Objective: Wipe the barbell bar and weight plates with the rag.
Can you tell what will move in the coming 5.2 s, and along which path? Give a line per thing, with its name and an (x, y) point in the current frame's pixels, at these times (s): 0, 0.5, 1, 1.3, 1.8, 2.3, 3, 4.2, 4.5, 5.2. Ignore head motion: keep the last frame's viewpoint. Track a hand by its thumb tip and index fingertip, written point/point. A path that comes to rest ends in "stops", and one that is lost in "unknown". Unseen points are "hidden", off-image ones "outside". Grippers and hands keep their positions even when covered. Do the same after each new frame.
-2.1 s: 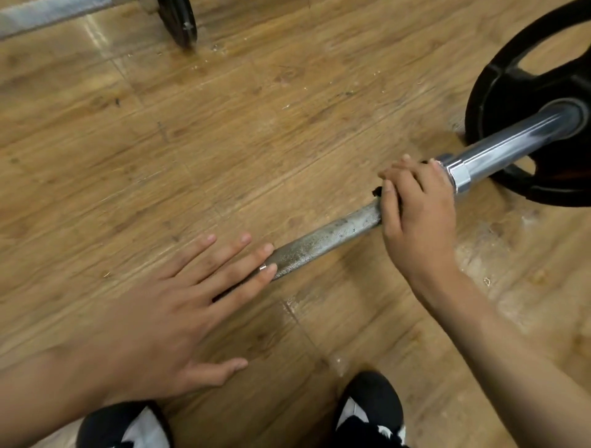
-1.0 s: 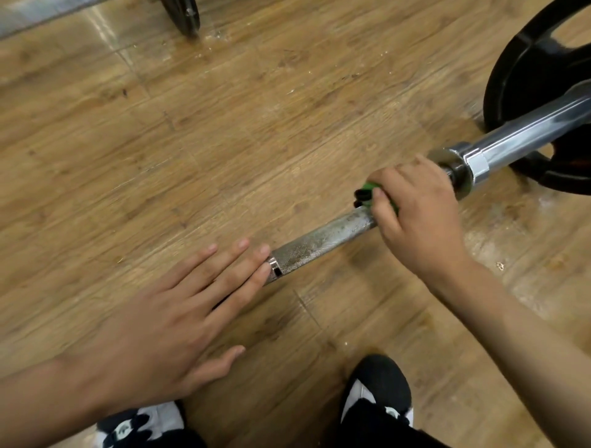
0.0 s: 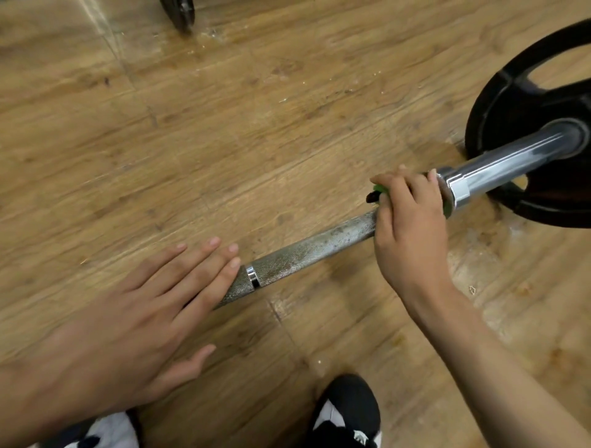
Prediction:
green rag with black trim: (382, 192) (371, 183) (367, 165) (363, 140) (353, 107) (332, 75) (303, 55) (263, 60) (286, 62) (262, 27)
steel barbell with large black plate: (328, 242) (325, 227) (312, 203) (298, 182) (284, 139) (262, 102) (241, 88) (212, 89) (198, 85) (211, 45)
left hand: (215, 336)/(230, 253) (201, 335)/(220, 252) (197, 294)/(212, 208) (202, 272)/(213, 182) (214, 223)/(217, 136) (198, 178)/(203, 94) (189, 149)/(192, 73) (185, 138)/(188, 66) (184, 130)/(186, 63) (192, 109)/(185, 36)
right hand: (390, 194)/(380, 183) (385, 185)/(371, 173) (379, 173)/(372, 154) (368, 156)/(365, 133) (345, 131)/(350, 102) (319, 66)/(320, 58) (288, 67)/(289, 47) (250, 72)/(250, 48) (229, 57)/(231, 46) (246, 30)/(251, 16)

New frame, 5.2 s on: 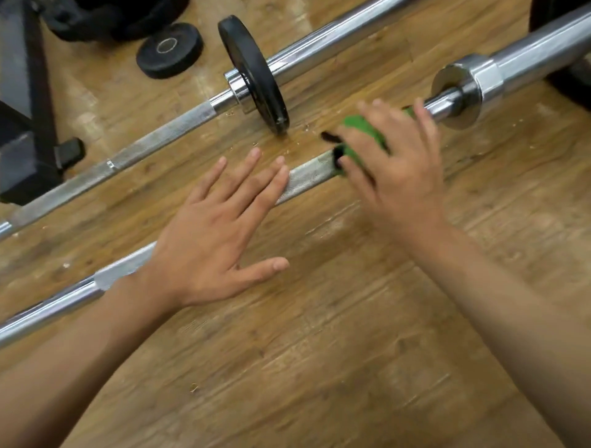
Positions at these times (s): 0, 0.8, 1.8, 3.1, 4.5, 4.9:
green rag with black trim: (365, 134) (345, 143) (504, 255) (500, 286) (556, 188) outside
steel barbell with large black plate: (309, 174) (283, 183) (401, 332) (392, 351) (521, 256) (518, 261)
left hand: (292, 252)/(282, 168) (302, 248)/(278, 161) outside/(333, 312) outside/(332, 325) (528, 307)/(470, 182) (519, 329)/(472, 191)
right hand: (347, 145)/(350, 124) (300, 152)/(305, 146) (495, 244)/(489, 260) (450, 283)/(451, 271) (547, 196)/(541, 175) outside

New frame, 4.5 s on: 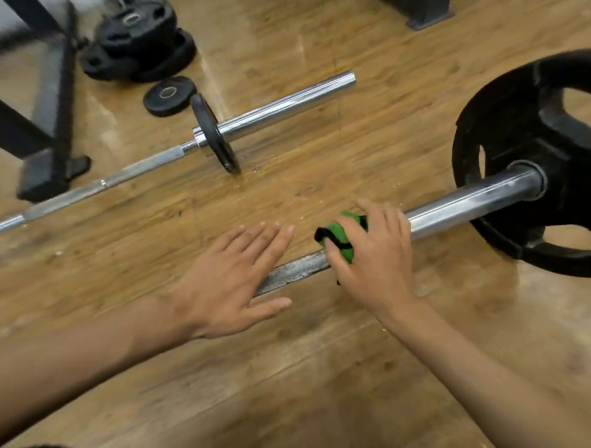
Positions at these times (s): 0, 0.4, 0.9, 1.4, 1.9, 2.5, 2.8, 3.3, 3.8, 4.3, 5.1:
green rag with black trim: (342, 234) (362, 226) (383, 248) (359, 248) (365, 242) (371, 285) (379, 298) (404, 316) (402, 308) (372, 259) (339, 189)
steel barbell with large black plate: (300, 269) (296, 271) (328, 260) (324, 263) (346, 281) (347, 327) (355, 341) (364, 350) (346, 336) (341, 284) (308, 218)
left hand: (290, 295)/(287, 225) (280, 305)/(284, 230) (325, 304)/(324, 231) (331, 317)/(321, 230) (342, 357)/(337, 262) (359, 402)/(356, 307) (370, 427)/(359, 321) (360, 422)/(367, 330) (355, 402)/(362, 313) (340, 314)/(334, 263) (313, 223)/(304, 201)
right hand: (331, 238)/(340, 225) (363, 219)/(352, 204) (388, 257)/(386, 220) (358, 252)/(358, 219) (352, 249)/(351, 243) (376, 284)/(370, 276) (369, 282)/(377, 288) (387, 323)/(382, 304) (389, 323)/(384, 293) (368, 255)/(361, 236) (339, 194)/(323, 173)

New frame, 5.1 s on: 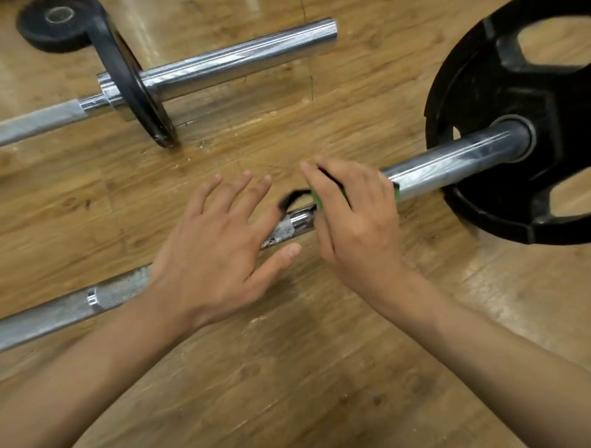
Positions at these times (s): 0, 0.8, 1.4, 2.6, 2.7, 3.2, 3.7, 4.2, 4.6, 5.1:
green rag with black trim: (332, 188) (323, 208) (386, 345) (418, 390) (389, 370) (383, 284) (362, 247) (332, 187) (346, 215) (381, 294)
steel barbell with large black plate: (286, 227) (297, 251) (365, 379) (374, 413) (366, 411) (341, 338) (304, 273) (288, 235) (303, 257) (344, 343)
left hand: (296, 239)/(278, 200) (320, 292)/(287, 221) outside/(337, 351) outside/(353, 389) outside/(348, 377) outside/(326, 302) (323, 314)/(294, 234) (314, 288)/(279, 201) (325, 328)/(288, 227) outside/(331, 307)
right hand: (332, 196)/(311, 163) (317, 198)/(316, 192) (396, 360)/(380, 315) (393, 399)/(392, 359) (370, 350)/(371, 341) (362, 292)/(353, 272) (344, 262)/(342, 226) (313, 195)/(306, 186) (327, 221)/(321, 214) (359, 306)/(347, 284)

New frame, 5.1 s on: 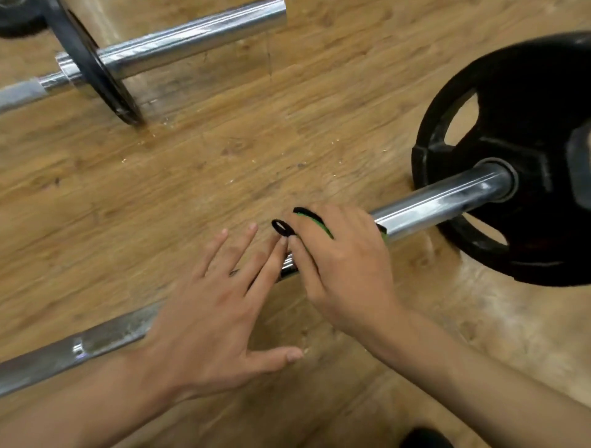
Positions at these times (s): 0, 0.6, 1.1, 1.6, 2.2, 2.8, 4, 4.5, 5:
green rag with black trim: (317, 223) (450, 242) (424, 217) (386, 207) (389, 207) (433, 202) (373, 198) (407, 162) (375, 149)
steel barbell with large black plate: (288, 265) (318, 304) (311, 287) (332, 261) (330, 259) (334, 265) (303, 235) (287, 216) (282, 192)
left hand: (306, 340)/(278, 240) (319, 378)/(299, 277) (317, 347)/(299, 252) (330, 331)/(321, 234) (331, 321)/(320, 223) (326, 314)/(320, 230) (314, 278)/(303, 191) (307, 247)/(292, 169) (305, 228)/(276, 148)
right hand: (296, 231)/(290, 219) (474, 212)/(457, 203) (414, 215)/(412, 189) (387, 210)/(376, 186) (388, 211)/(374, 185) (422, 204)/(425, 193) (357, 209)/(355, 176) (385, 171)/(383, 140) (361, 150)/(354, 121)

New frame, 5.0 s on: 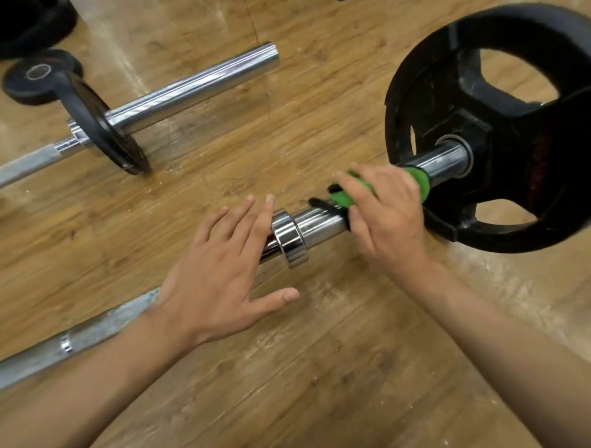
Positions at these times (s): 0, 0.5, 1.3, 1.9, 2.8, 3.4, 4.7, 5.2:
green rag with black trim: (369, 190) (371, 168) (323, 151) (337, 143) (403, 191) (432, 197) (477, 268) (469, 254)
steel barbell with large black plate: (274, 244) (275, 219) (244, 191) (246, 190) (301, 256) (320, 290) (367, 367) (350, 349)
left hand: (299, 281)/(268, 198) (283, 275)/(279, 192) (266, 221)/(254, 157) (268, 225)/(253, 153) (314, 334)/(303, 236) (341, 389)/(319, 268) outside/(388, 359) (335, 419)/(372, 335)
right hand: (355, 193)/(346, 164) (368, 178)/(355, 150) (276, 172)/(263, 146) (332, 147)/(323, 121) (389, 194)/(388, 167) (432, 193)/(422, 182) (489, 256)/(472, 239) (475, 263)/(463, 231)

